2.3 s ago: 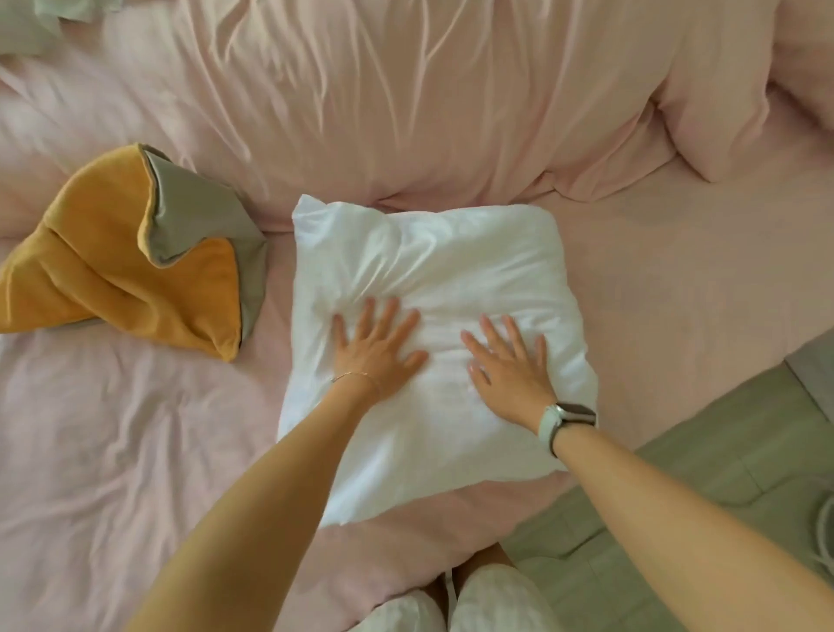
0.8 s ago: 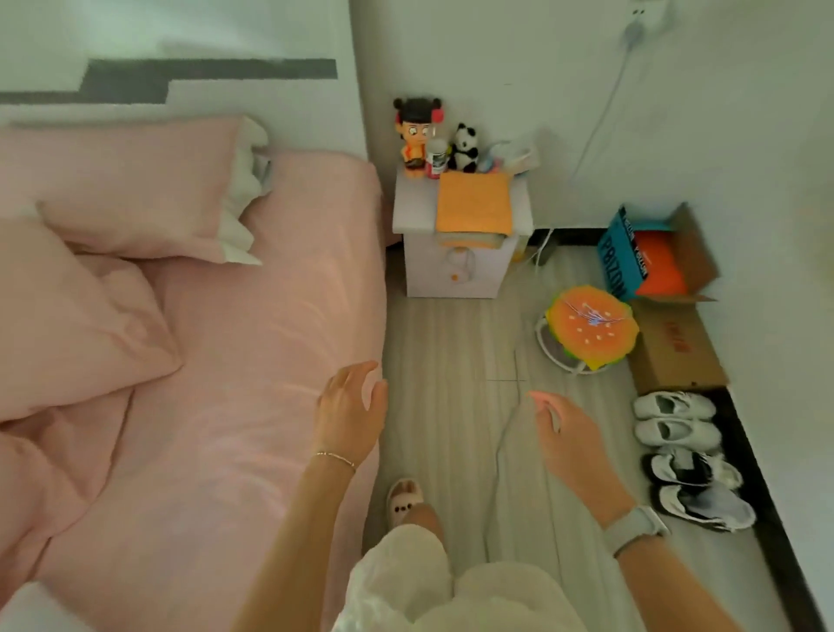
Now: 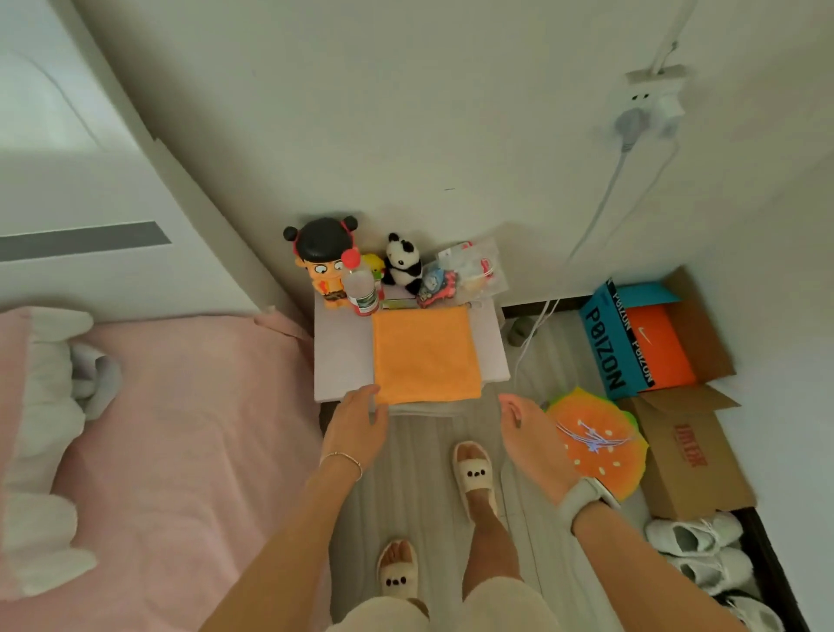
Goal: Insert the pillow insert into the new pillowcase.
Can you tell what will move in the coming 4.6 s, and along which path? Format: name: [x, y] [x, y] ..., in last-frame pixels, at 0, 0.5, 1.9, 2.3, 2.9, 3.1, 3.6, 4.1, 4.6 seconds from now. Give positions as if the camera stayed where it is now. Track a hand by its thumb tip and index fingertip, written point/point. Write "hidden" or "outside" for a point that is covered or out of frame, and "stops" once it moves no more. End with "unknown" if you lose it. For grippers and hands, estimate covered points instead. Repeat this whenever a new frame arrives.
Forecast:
orange and grey zippered pillowcase: [426, 354] [425, 351] outside hidden hidden hidden hidden hidden hidden
left hand: [382, 402]/[378, 383] [418, 354]/[404, 338] unknown
right hand: [507, 405]/[500, 406] [453, 327]/[463, 326] outside unknown

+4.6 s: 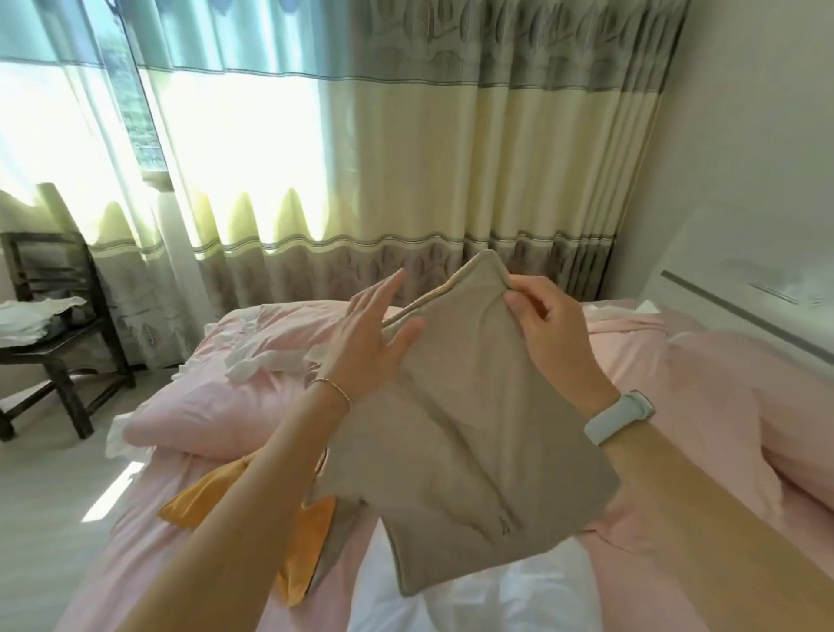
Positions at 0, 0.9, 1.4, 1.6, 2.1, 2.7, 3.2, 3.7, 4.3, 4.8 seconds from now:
orange and grey zippered pillowcase: [463, 437] [462, 390] [534, 456] [508, 504] [478, 595] [489, 598] outside [471, 626] [478, 628] [478, 630]
left hand: [428, 315]/[406, 268] [348, 245]/[343, 242] [318, 284]/[314, 278] [354, 340]/[341, 335] [409, 541]/[376, 516] [373, 588]/[360, 566] outside/[447, 618] [538, 613]/[538, 596] [575, 604]/[561, 595] [558, 595]/[552, 603]
right hand: [506, 291]/[497, 281] [583, 278]/[581, 277] [572, 300]/[572, 288] [517, 350]/[518, 338] [535, 559]/[533, 540] [634, 627]/[631, 603] outside [567, 604]/[564, 602] [566, 596]/[569, 601] [573, 598]/[572, 597]

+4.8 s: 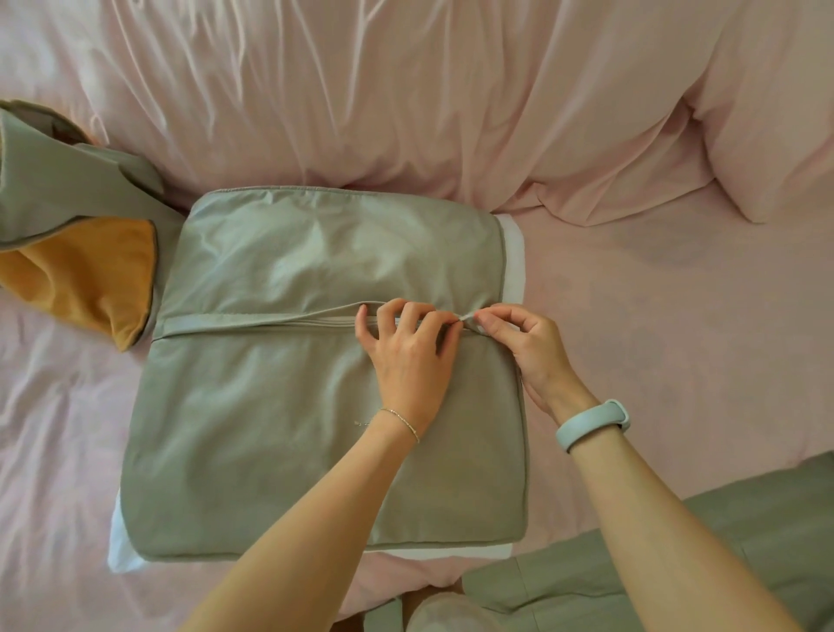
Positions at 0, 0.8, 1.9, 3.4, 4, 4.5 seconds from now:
white pillow insert: [430, 552] [430, 552] [430, 552] [430, 552] [368, 358] [355, 378]
orange and grey zippered pillowcase: [332, 371] [334, 369] [211, 410] outside outside outside
left hand: [453, 316]/[446, 323] [306, 325]/[304, 335] [106, 397]/[40, 366] outside [159, 543]/[177, 514] [247, 527]/[193, 486]
right hand: [476, 316]/[474, 316] [471, 328]/[467, 327] [284, 337]/[289, 311] [57, 428]/[51, 389] [216, 465]/[253, 456] [197, 410]/[213, 350]

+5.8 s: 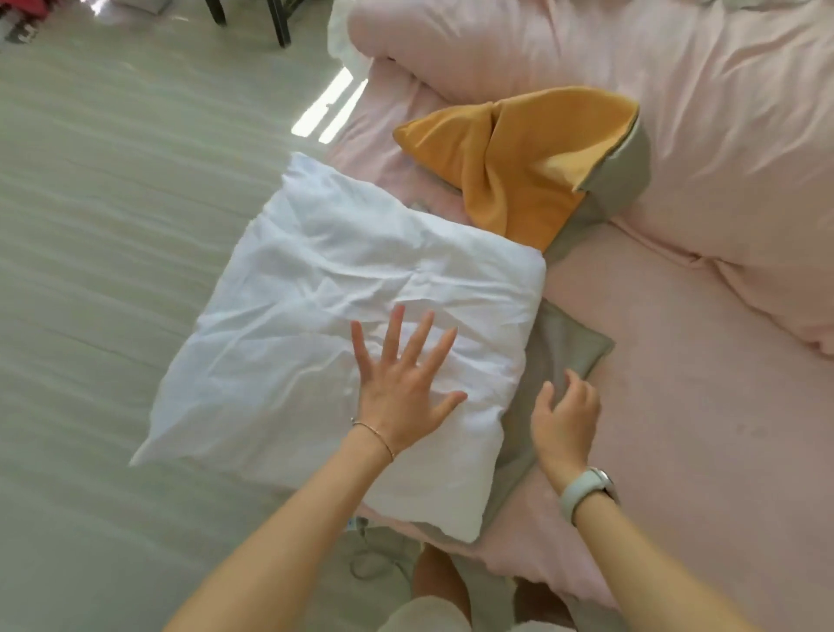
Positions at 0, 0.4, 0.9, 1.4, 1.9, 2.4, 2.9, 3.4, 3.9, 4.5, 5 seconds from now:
white pillow insert: [358, 345] [361, 332] [630, 421] [695, 444] [700, 441] [691, 440] outside [798, 529] [789, 528] [779, 502] [792, 516]
orange and grey zippered pillowcase: [547, 365] [574, 371] outside outside outside outside outside outside outside [731, 372] [744, 357]
left hand: [463, 391]/[447, 334] [478, 350]/[485, 358] [820, 436]/[777, 434] [787, 357]/[769, 291] [782, 370]/[730, 329] [748, 352]/[737, 309] [728, 312]/[682, 311] [733, 387]/[688, 358] [674, 359]/[650, 361] [654, 335]/[640, 325] [669, 282]/[661, 286]
right hand: [546, 386]/[561, 375] [570, 405]/[564, 406] outside outside outside [815, 507]/[777, 520] outside [786, 359]/[777, 333] [698, 403]/[684, 375] [709, 404]/[686, 403] [720, 397]/[692, 402]

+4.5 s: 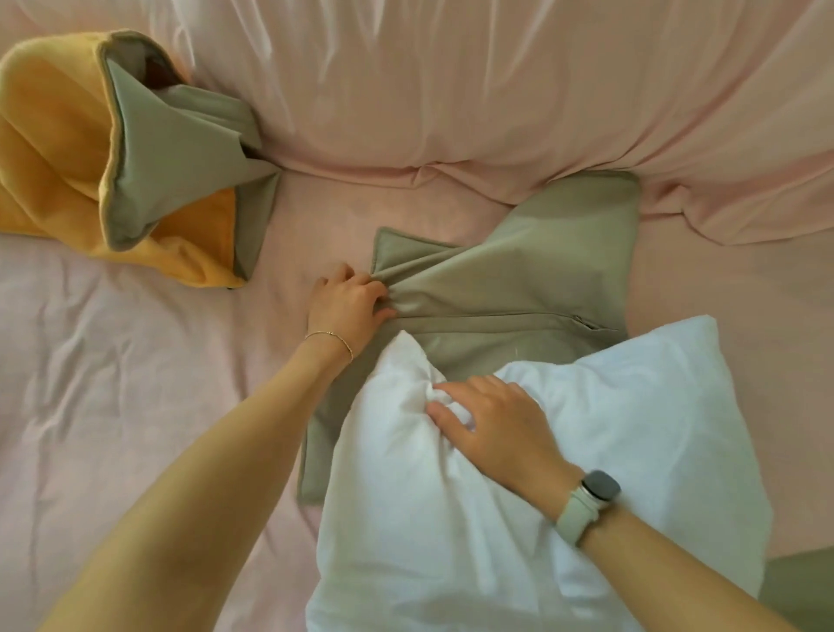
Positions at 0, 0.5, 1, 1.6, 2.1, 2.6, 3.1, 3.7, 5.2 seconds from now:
white pillow insert: [534, 495] [540, 521] [535, 535] [535, 536] [538, 547] [517, 525] [514, 532] [514, 528] [528, 512]
orange and grey zippered pillowcase: [502, 300] [479, 297] [498, 281] [496, 276] [483, 305] [470, 271] stops
left hand: [395, 302]/[383, 292] [346, 247]/[347, 254] [367, 319]/[365, 324] [352, 282]/[358, 287] [353, 287]/[359, 300] [327, 329]/[336, 344] [333, 320]/[332, 325] [327, 306]/[328, 321] [455, 324]/[459, 326]
right hand: [430, 403]/[431, 392] [431, 395]/[429, 393] [420, 332]/[425, 303] [447, 283]/[447, 260] [408, 392]/[429, 373] [392, 331]/[412, 307] [354, 425]/[343, 372] [377, 380]/[373, 346] [647, 296]/[687, 276]

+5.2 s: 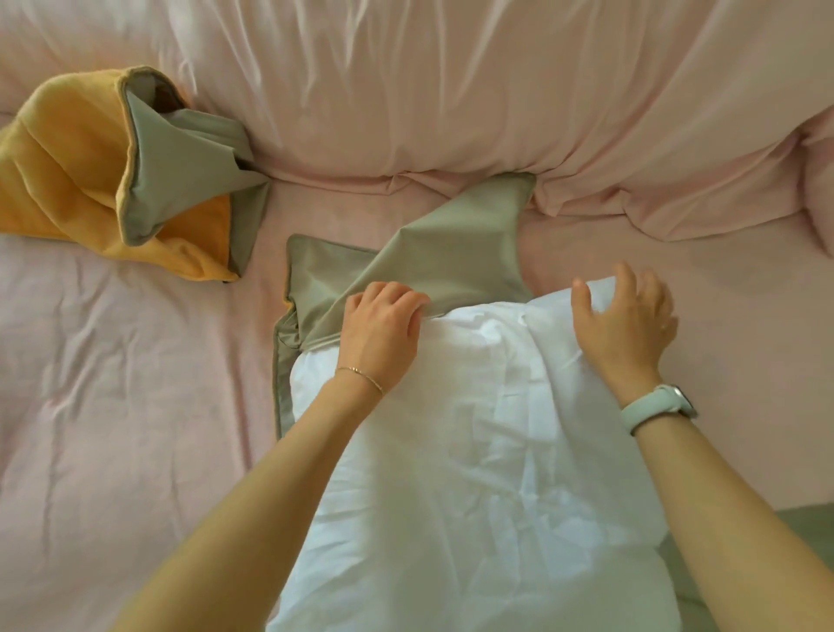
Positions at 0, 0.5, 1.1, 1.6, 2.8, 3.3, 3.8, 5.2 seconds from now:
white pillow insert: [482, 469] [475, 461] [462, 471] [467, 467] [442, 487] [440, 473] [451, 466] [444, 454]
orange and grey zippered pillowcase: [430, 267] [446, 254] [452, 267] [440, 266] [404, 288] [404, 276] [409, 277] [417, 271]
left hand: [415, 305]/[420, 308] [433, 278]/[439, 282] [450, 292]/[449, 289] [406, 290]/[406, 288] [301, 347]/[298, 327] [329, 404]/[309, 361] [357, 338]/[365, 324] [338, 342]/[336, 319]
right hand: [579, 280]/[615, 264] [515, 340]/[536, 298] [507, 326]/[500, 315] [453, 377]/[485, 319] [461, 304]/[453, 298] [344, 301]/[339, 297] [377, 332]/[371, 317] [526, 284]/[531, 267]

